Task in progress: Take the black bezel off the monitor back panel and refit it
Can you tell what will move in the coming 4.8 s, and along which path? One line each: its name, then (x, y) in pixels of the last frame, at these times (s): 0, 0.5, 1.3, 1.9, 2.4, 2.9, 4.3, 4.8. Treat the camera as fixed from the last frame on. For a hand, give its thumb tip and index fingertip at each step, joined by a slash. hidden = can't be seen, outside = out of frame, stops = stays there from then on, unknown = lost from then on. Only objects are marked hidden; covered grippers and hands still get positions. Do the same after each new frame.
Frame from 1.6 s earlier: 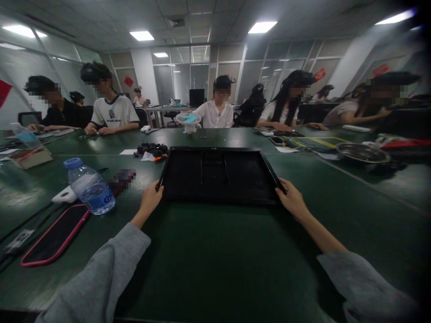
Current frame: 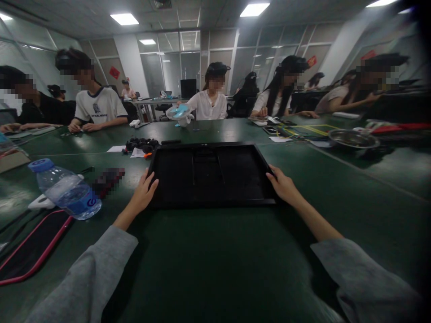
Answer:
black rectangular monitor bezel: (209, 173) (211, 177) (216, 180) (273, 168) (358, 172) (340, 135) (208, 181) (210, 178)
black monitor back panel: (209, 176) (211, 180) (216, 182) (273, 170) (359, 174) stops
left hand: (156, 181)/(154, 172) (150, 179)/(151, 175) (149, 178)/(152, 178) (148, 177)/(152, 177) (150, 177)/(153, 177) (150, 178)/(153, 177) (153, 186)/(150, 181) (173, 202)/(167, 198)
right hand: (266, 173)/(266, 166) (271, 179)/(269, 172) (274, 178)/(275, 165) (335, 188)/(351, 180) (387, 203)/outside (345, 182)/(398, 164) (266, 181)/(261, 173) (311, 175)/(319, 164)

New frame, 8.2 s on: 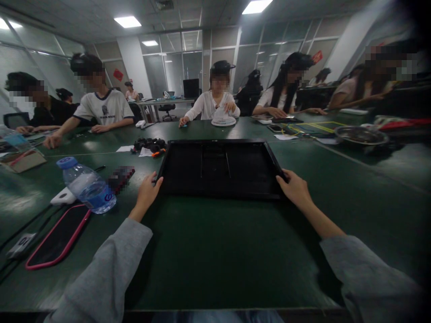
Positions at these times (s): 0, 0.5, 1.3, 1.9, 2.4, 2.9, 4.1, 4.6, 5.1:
left hand: (162, 178)/(159, 172) (163, 181)/(161, 178) (164, 178)/(159, 173) (175, 185)/(177, 175) (174, 186)/(178, 177) (173, 186)/(178, 177) (165, 183)/(172, 182) stops

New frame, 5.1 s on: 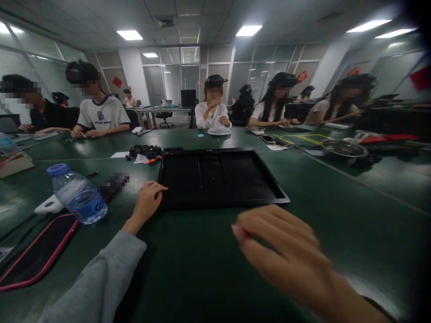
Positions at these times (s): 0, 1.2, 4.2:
black rectangular monitor bezel: (217, 177) (217, 177) (311, 141)
left hand: (160, 192)/(167, 189) (238, 243)/(242, 225) (141, 176)/(148, 187)

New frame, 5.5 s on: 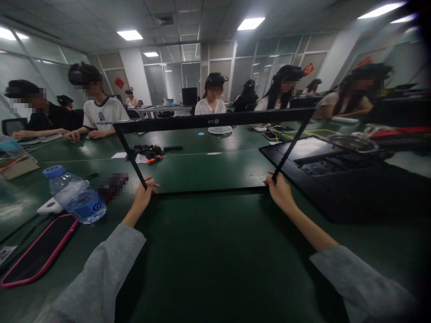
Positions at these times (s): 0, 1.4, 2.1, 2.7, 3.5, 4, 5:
black rectangular monitor bezel: (213, 154) (210, 184) stops
left hand: (155, 179)/(153, 178) (157, 188)/(153, 182) stops
right hand: (268, 177)/(268, 173) (268, 186)/(272, 183) stops

